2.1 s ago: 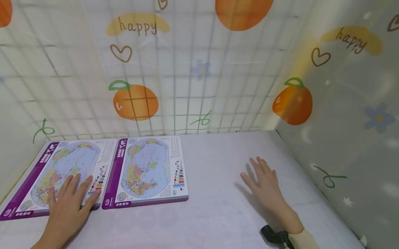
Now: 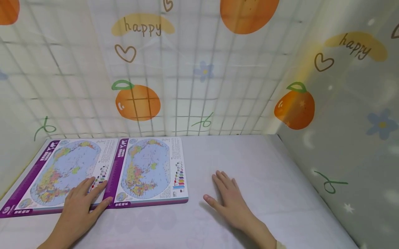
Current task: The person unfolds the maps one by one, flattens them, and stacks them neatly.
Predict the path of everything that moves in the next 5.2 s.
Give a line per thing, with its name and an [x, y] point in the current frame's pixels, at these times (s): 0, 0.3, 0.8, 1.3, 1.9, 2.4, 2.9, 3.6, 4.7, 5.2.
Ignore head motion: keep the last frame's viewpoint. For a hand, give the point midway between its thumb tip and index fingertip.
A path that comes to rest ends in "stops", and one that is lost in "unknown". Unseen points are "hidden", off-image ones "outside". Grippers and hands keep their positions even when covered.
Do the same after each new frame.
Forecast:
purple-edged folding world map: [148, 171] [148, 171] [148, 171] [148, 171] [148, 171] [148, 171] [148, 170] [149, 169] [151, 167] [157, 163]
right hand: [221, 182] [218, 184] [212, 185] [206, 188] [199, 186] [195, 182] [198, 183] [197, 180] [202, 177] [211, 175]

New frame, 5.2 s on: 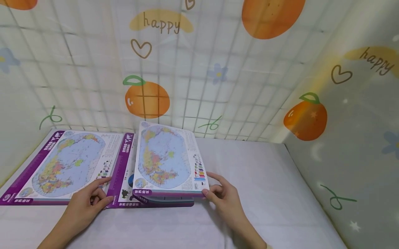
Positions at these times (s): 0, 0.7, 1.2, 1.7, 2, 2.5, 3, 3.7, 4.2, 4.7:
purple-edged folding world map: [162, 163] [169, 161] [174, 161] [179, 160] [186, 158] [196, 155] [205, 155] [212, 159] [214, 161] [215, 162]
right hand: [216, 179] [226, 179] [232, 179] [239, 179] [246, 179] [257, 181] [270, 181] [292, 183] [301, 184] [312, 187]

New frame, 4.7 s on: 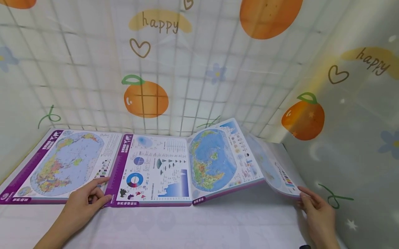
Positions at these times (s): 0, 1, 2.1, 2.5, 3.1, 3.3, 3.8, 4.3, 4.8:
purple-edged folding world map: [214, 162] [216, 166] [213, 170] stops
left hand: [129, 184] [129, 184] [124, 184] [125, 186] [124, 186] [123, 186] [116, 183] [108, 181] [100, 179]
right hand: [310, 187] [320, 192] [319, 193] [318, 194] [312, 191] [301, 186] [280, 179] [259, 174] [232, 172]

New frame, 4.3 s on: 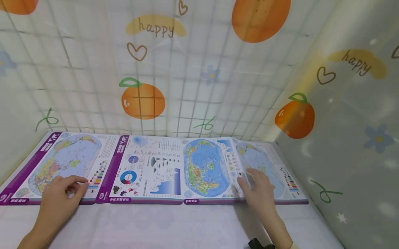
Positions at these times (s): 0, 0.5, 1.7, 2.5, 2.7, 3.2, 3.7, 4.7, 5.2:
left hand: [106, 181] [98, 179] [78, 175] [64, 175] [62, 174] [41, 175] [30, 178] [20, 178] [19, 181]
right hand: [254, 172] [228, 170] [170, 175] [138, 185] [131, 184] [112, 192] [112, 194] [111, 196] [106, 197]

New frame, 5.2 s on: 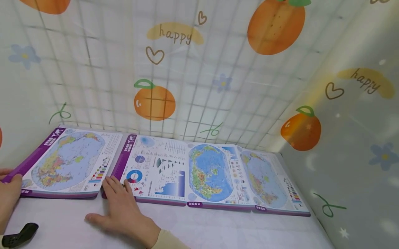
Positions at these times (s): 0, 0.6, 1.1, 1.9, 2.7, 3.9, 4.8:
purple-edged folding world map: [66, 161] [78, 162] [92, 162] [121, 163] [142, 165] [150, 167] [151, 166]
left hand: [29, 171] [46, 169] [65, 169] [100, 171] [122, 176] [129, 179] [129, 182]
right hand: [112, 193] [120, 190] [134, 193] [165, 192] [185, 195] [196, 192] [198, 188]

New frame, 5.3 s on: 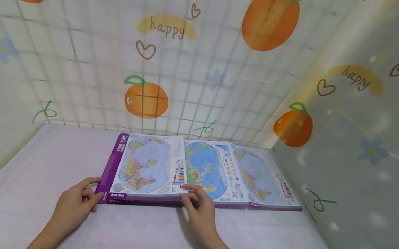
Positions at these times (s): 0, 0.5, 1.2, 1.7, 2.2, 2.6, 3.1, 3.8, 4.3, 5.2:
purple-edged folding world map: [144, 166] [153, 162] [164, 157] [180, 156] [195, 155] [203, 157] [206, 159] [208, 163] [209, 165] [209, 170]
right hand: [195, 187] [206, 184] [228, 181] [241, 181] [255, 181] [269, 183] [282, 185] [295, 190] [303, 193] [315, 197]

